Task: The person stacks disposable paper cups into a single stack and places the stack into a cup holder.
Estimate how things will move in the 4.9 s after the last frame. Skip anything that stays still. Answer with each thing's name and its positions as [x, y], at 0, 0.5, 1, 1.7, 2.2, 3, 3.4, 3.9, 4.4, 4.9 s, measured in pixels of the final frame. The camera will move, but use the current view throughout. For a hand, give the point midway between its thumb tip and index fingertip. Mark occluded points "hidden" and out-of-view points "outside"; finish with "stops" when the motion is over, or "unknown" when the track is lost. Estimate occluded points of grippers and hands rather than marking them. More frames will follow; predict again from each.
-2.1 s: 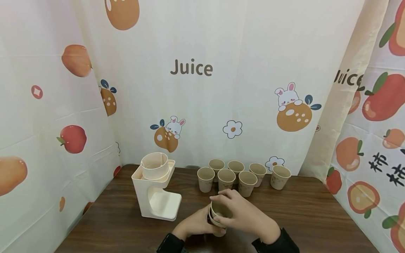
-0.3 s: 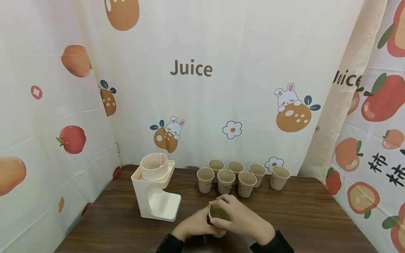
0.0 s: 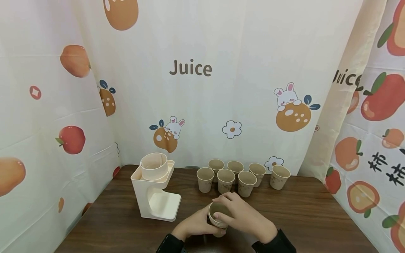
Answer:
brown paper cup: [246, 183] [246, 183] [246, 183] [246, 183] [244, 183] [245, 188] [243, 192] [242, 195] [241, 198] [238, 195]
right hand: [214, 210] [221, 204] [233, 193] [241, 182] [241, 177] [239, 183] [237, 186] [235, 189] [234, 191] [232, 187]

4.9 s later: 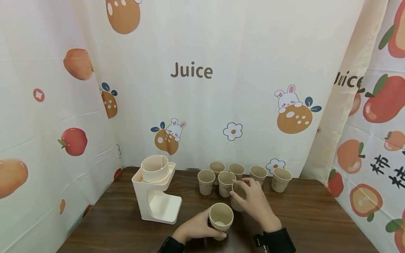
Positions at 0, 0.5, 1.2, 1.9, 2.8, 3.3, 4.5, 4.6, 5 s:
brown paper cup: [239, 197] [236, 192] [231, 197] [223, 209] [218, 216] [218, 217] [220, 216] [220, 215] hidden
right hand: [232, 189] [230, 184] [224, 192] [215, 206] [210, 216] [211, 217] [217, 207] [218, 205] [222, 196]

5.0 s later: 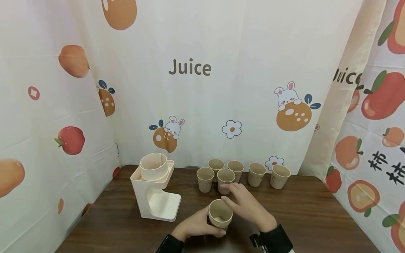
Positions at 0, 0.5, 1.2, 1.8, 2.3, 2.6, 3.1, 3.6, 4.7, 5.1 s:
brown paper cup: [225, 180] [225, 180] [223, 182] [223, 182] [223, 182] [225, 185] [232, 193] [237, 199] [237, 200] [237, 196]
right hand: [221, 194] [224, 182] [220, 176] [218, 178] [218, 179] [220, 181] [226, 189] [230, 196] [230, 196] [231, 190]

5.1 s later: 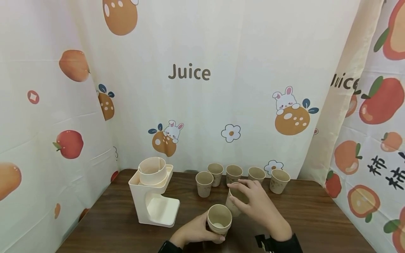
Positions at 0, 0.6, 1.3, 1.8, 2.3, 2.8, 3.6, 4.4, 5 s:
brown paper cup: [236, 200] [238, 198] [233, 201] [224, 207] [221, 210] [219, 214] [217, 219] stops
left hand: [223, 227] [223, 227] [223, 227] [223, 226] [223, 228] [223, 226] [223, 229] [223, 238] [223, 226]
right hand: [230, 194] [233, 193] [228, 198] [217, 204] [211, 211] [210, 214] [210, 220] [209, 222] [215, 212]

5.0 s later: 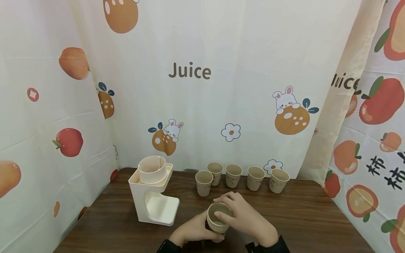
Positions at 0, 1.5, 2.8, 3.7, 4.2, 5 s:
brown paper cup: [204, 183] [204, 183] [203, 184] [207, 188] [210, 191] [215, 192]
right hand: [214, 211] [211, 186] [197, 180] [199, 187] [203, 190] [209, 189]

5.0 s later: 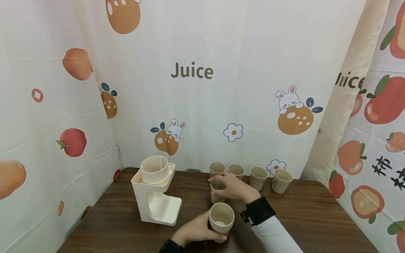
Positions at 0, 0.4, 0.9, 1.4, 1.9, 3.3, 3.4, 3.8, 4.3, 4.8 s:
brown paper cup: [218, 192] [221, 190] [223, 186] [224, 188] [224, 201] [220, 217] stops
right hand: [211, 189] [215, 186] [217, 184] [217, 188] [217, 200] [212, 219] [212, 219] [212, 220] [218, 211] [222, 208]

